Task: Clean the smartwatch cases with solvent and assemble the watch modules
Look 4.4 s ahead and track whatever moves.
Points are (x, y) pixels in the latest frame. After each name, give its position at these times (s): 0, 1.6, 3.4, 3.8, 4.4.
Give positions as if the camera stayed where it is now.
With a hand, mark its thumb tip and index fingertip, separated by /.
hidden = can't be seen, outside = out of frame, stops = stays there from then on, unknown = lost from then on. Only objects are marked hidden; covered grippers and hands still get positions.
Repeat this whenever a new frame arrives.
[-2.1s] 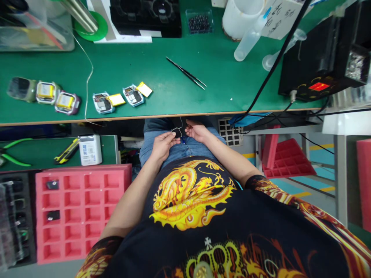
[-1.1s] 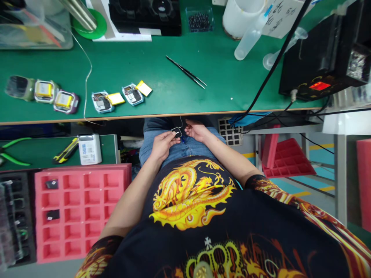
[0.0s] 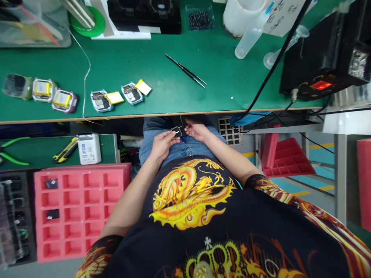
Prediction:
right hand: (184, 119)/(188, 124) (184, 118)/(193, 124) (182, 256)/(146, 268) (169, 141)/(170, 142) (183, 119)/(184, 121)

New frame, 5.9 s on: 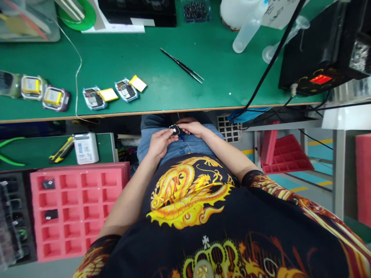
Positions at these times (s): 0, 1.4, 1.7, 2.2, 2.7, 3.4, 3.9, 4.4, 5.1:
black watch screen cover: (174, 130) (174, 130) (175, 130) (175, 130) (175, 130) hidden hidden (170, 137) (104, 44)
olive green smartwatch case: hidden hidden hidden hidden hidden (175, 129) (177, 128) (184, 122) (183, 123)
left hand: (175, 130)/(174, 132) (176, 130)/(174, 132) (175, 130)/(175, 131) (175, 129)/(175, 131) (175, 129)/(174, 130) (175, 132)/(174, 126) (177, 132)/(176, 127) (171, 143)/(175, 134) (116, 56)/(111, 36)
right hand: (176, 126)/(175, 126) (187, 110)/(195, 115) (185, 110)/(195, 115) (188, 115)/(191, 118) (185, 117)/(186, 120) (175, 135)/(174, 126) (176, 135)/(176, 126) (184, 123)/(184, 122) (182, 124)/(183, 124)

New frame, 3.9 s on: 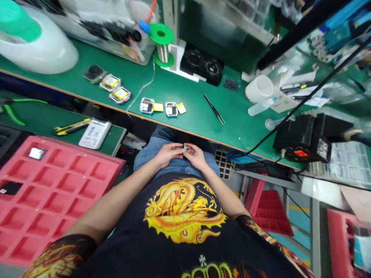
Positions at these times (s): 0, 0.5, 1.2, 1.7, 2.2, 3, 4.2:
black watch screen cover: hidden (185, 152) (174, 80) (171, 83) stops
olive green smartwatch case: (185, 147) (191, 144) (191, 144) (190, 145) (180, 155) (180, 158) (181, 158)
left hand: (186, 150)/(185, 145) (185, 157)/(188, 151) (177, 88)/(179, 77) (171, 87)/(172, 80) (182, 166)/(181, 150) (178, 165)/(181, 156) (179, 164)/(183, 155)
right hand: (183, 152)/(184, 144) (191, 144)/(192, 143) (190, 145)/(190, 145) (189, 145)/(189, 145) (183, 161)/(180, 144) (184, 158)/(180, 153) (186, 155)/(180, 154)

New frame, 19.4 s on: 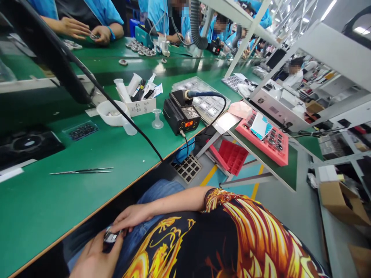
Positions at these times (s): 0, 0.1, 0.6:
light blue watch module with yellow battery: (110, 236) (111, 234) (115, 226)
right hand: (106, 235)/(112, 235) (106, 234)/(113, 234) (116, 218)/(116, 223)

